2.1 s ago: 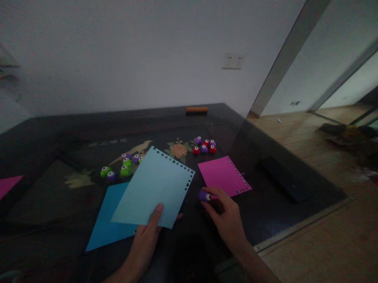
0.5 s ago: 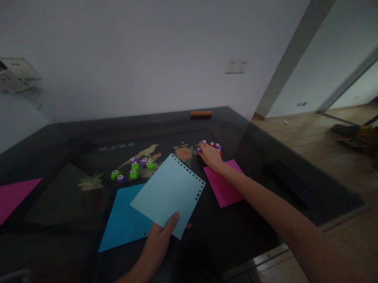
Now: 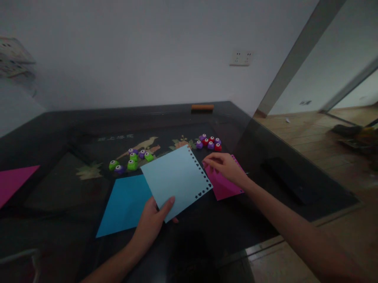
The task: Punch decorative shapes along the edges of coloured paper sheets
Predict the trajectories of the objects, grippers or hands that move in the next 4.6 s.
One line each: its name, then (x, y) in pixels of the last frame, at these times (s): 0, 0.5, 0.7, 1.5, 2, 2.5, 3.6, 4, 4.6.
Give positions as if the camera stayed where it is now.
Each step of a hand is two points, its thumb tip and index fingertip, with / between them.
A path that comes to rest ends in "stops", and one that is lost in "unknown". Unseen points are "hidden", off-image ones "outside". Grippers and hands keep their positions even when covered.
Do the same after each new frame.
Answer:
pale blue paper sheet: (177, 180) (187, 182) (188, 180) (222, 161) (234, 166) (230, 174) (228, 176) stops
left hand: (175, 197)/(172, 198) (179, 196)/(176, 200) (182, 195)/(179, 196) (206, 190)/(213, 186) (205, 191)/(214, 184) (207, 197)/(215, 188) (207, 198)/(218, 190) (218, 215)/(226, 207) (219, 216)/(226, 203)
right hand: (205, 160)/(204, 164) (204, 179)/(203, 179) (205, 178)/(204, 177) (235, 160)/(235, 156) (245, 165)/(244, 155) (240, 171)/(238, 160) (243, 163)/(244, 157) (243, 163)/(242, 158) (242, 163)/(240, 159)

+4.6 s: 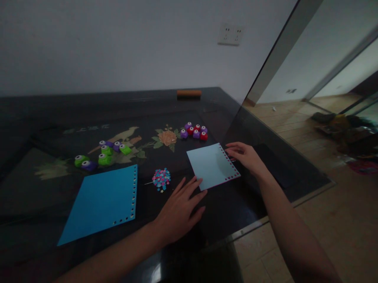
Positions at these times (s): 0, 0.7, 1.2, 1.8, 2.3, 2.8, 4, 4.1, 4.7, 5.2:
left hand: (201, 207)/(209, 193) (202, 207)/(208, 193) (201, 207)/(208, 193) (200, 207)/(207, 193) (200, 207)/(207, 193) (201, 208)/(207, 193) (182, 194)/(195, 178) (152, 182)/(164, 168) (93, 177)/(103, 172) (109, 194)/(107, 171)
right hand: (227, 151)/(226, 147) (226, 152)/(225, 148) (227, 152)/(226, 149) (218, 143)/(216, 143) (218, 144)/(217, 145) (217, 145)/(215, 145) (220, 144)/(218, 144) (220, 143)/(218, 143) (142, 168)/(137, 168) (131, 186)/(129, 168)

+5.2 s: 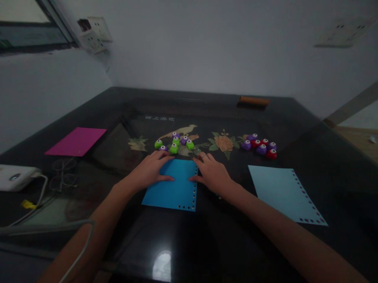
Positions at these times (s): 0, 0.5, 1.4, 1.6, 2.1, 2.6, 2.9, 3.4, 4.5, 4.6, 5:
bright blue paper sheet: (173, 184) (173, 184) (174, 183) (174, 181) (175, 165) (182, 146) (182, 142) (182, 145) (137, 126) (133, 125) (134, 123)
left hand: (173, 178)/(174, 158) (173, 178)/(174, 157) (168, 164)/(168, 160) (168, 160)/(167, 158) (159, 148)/(156, 146) (171, 161)/(171, 160) (178, 167)/(175, 171) (180, 173)/(180, 174) (160, 145)/(159, 145) (158, 144)/(157, 143) (160, 145)/(160, 146)
right hand: (190, 179)/(191, 162) (192, 176)/(193, 159) (197, 162)/(195, 162) (196, 161)/(194, 157) (200, 166)/(201, 169) (209, 153)/(210, 156) (211, 152)/(212, 154) (212, 152)/(213, 154) (200, 150)/(201, 155) (199, 147)/(198, 151) (185, 146)/(192, 142)

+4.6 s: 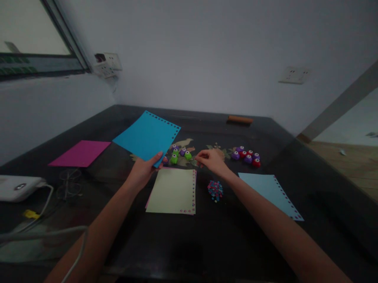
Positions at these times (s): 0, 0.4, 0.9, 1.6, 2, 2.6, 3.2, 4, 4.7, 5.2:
bright blue paper sheet: (147, 138) (150, 137) (165, 144) (200, 160) (192, 164) (194, 167) (196, 169) stops
green craft punch: (188, 156) (188, 154) (194, 158) (229, 180) (232, 180) (230, 184) stops
left hand: (164, 154)/(162, 153) (166, 155)/(164, 156) (177, 162)/(175, 166) (212, 180)/(209, 188) (208, 185)/(207, 198) (211, 190)/(210, 200) (212, 194)/(210, 206) (212, 195)/(209, 209) stops
right hand: (197, 157)/(196, 161) (183, 157)/(190, 153) (191, 160)/(193, 156) (225, 187)/(222, 176) (232, 184)/(224, 177) (229, 188)/(224, 181) stops

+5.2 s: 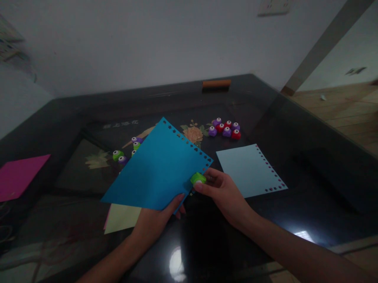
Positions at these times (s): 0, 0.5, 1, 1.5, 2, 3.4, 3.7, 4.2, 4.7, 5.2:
bright blue paper sheet: (158, 170) (158, 170) (158, 170) (157, 171) (158, 170) (156, 170) (153, 167) (146, 166) (132, 157) (136, 155)
green craft punch: (198, 180) (198, 179) (198, 180) (198, 180) (198, 180) (197, 179) (196, 178) (195, 179) (200, 172) (197, 174)
left hand: (182, 194)/(180, 212) (182, 194)/(180, 212) (182, 195)/(179, 215) (182, 196)/(180, 215) (182, 195)/(179, 214) (182, 194)/(183, 207) (178, 192)/(180, 208) (177, 190)/(177, 209) (169, 181)/(172, 195) (168, 180)/(173, 195)
right hand: (193, 186)/(193, 178) (193, 185)/(194, 178) (193, 185)/(193, 177) (193, 185)/(194, 179) (193, 186)/(195, 178) (192, 184)/(193, 175) (191, 188)/(191, 174) (191, 187)/(192, 173) (205, 162)/(190, 171) (200, 168)/(188, 172)

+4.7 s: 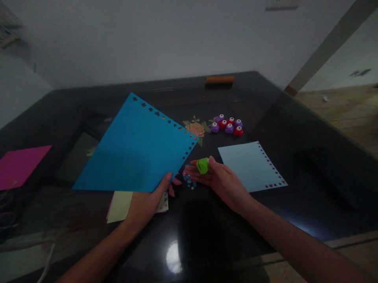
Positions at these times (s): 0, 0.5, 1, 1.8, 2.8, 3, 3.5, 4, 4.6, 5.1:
bright blue paper sheet: (136, 149) (140, 147) (147, 147) (155, 144) (167, 152) (166, 151) (169, 151) (172, 153) (188, 160) (203, 167)
green craft punch: (203, 166) (196, 171) (198, 168) (222, 165) (228, 135) (228, 135) (226, 132) stops
left hand: (171, 174)/(175, 188) (171, 173)/(175, 188) (171, 175)/(173, 190) (171, 171)/(171, 184) (177, 176)/(173, 193) (178, 177)/(174, 194) (180, 179)/(175, 196) (180, 182)/(175, 197) (186, 187)/(185, 196) (193, 193)/(192, 203)
right hand: (209, 156)/(193, 165) (203, 162)/(191, 166) (200, 165)/(194, 159) (208, 160)/(215, 148) (222, 137)/(222, 132) (222, 137)/(222, 132) (223, 136)/(221, 127) (232, 131)/(227, 126) (235, 155)/(229, 159) (226, 165)/(224, 163)

